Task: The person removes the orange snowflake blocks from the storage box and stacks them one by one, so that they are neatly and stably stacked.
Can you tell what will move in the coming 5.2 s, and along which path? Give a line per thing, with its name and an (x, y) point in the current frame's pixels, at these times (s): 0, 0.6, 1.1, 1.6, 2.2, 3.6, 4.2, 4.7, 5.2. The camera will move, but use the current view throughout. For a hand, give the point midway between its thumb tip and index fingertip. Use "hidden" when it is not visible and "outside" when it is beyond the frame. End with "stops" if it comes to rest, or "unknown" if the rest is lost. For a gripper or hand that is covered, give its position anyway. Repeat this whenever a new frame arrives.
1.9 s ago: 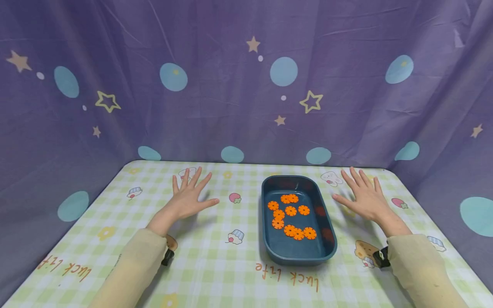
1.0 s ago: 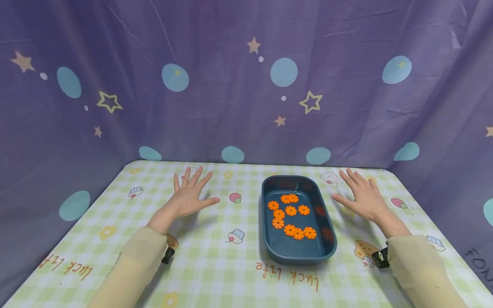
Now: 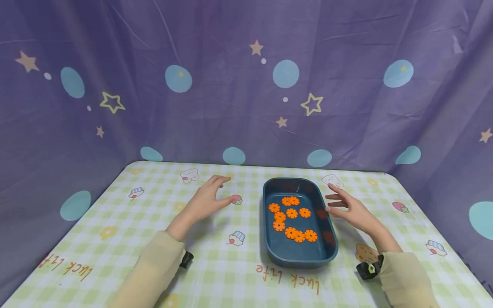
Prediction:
orange snowflake block: (290, 233) (290, 233) (290, 233) (290, 233) (290, 233) (295, 232) (298, 226) (291, 217) (278, 210)
left hand: (228, 187) (250, 193) (273, 204) (288, 219) (292, 233) (291, 237) (295, 230) (288, 220) (276, 212)

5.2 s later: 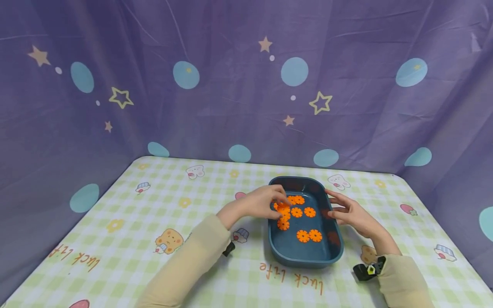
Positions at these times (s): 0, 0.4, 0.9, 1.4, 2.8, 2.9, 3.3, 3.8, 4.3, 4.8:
orange snowflake block: (283, 209) (273, 205) (260, 204) (248, 206) (230, 215) stops
left hand: (281, 211) (271, 207) (257, 206) (245, 207) (226, 217) (226, 217) (226, 217) (227, 216) (236, 208) (247, 204)

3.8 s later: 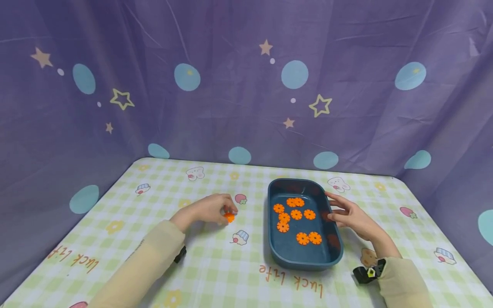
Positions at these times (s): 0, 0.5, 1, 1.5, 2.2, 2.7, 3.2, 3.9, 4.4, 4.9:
left hand: (227, 218) (236, 210) (247, 206) (261, 204) (280, 217) (293, 231) (298, 240) (297, 243) (294, 244) (293, 242)

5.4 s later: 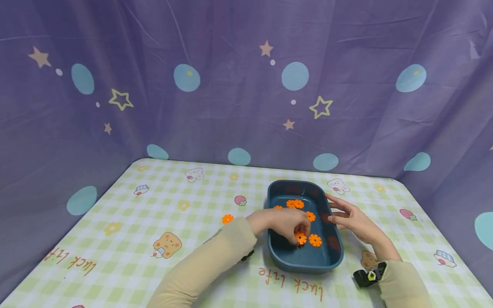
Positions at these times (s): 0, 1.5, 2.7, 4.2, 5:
orange snowflake block: (300, 238) (266, 211) (231, 215) (229, 219) (228, 219)
left hand: (296, 241) (262, 213) (227, 217) (225, 222) (244, 211)

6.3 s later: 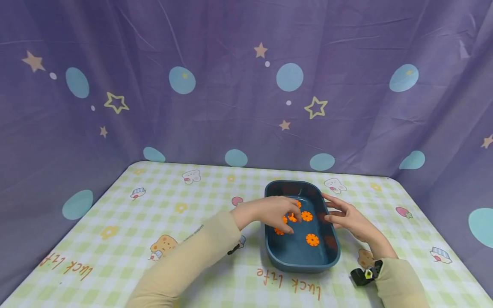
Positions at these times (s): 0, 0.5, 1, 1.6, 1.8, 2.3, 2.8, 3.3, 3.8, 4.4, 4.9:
orange snowflake block: (312, 240) (312, 240) (312, 240) (312, 241) (312, 242) (309, 245) (307, 245) (305, 244) (301, 233) (290, 220) (279, 214)
left hand: (291, 229) (303, 240) (306, 243) (308, 246) (307, 247) (306, 248) (303, 246) (302, 246) (298, 237) (286, 224) (276, 218)

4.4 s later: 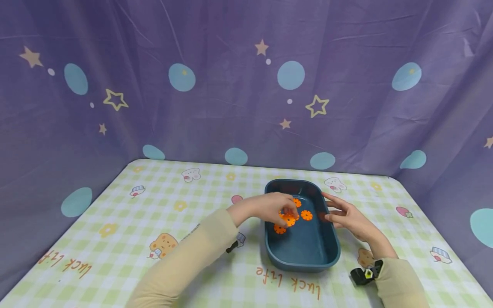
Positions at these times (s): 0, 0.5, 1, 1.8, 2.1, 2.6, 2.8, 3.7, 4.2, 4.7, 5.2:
orange snowflake block: (290, 220) (279, 214) (267, 209) (249, 213) (241, 216) (232, 219) (228, 218) stops
left hand: (286, 223) (276, 217) (265, 211) (246, 216) (238, 219) (228, 221) (224, 222) (222, 222) (222, 222) (229, 212) (249, 204)

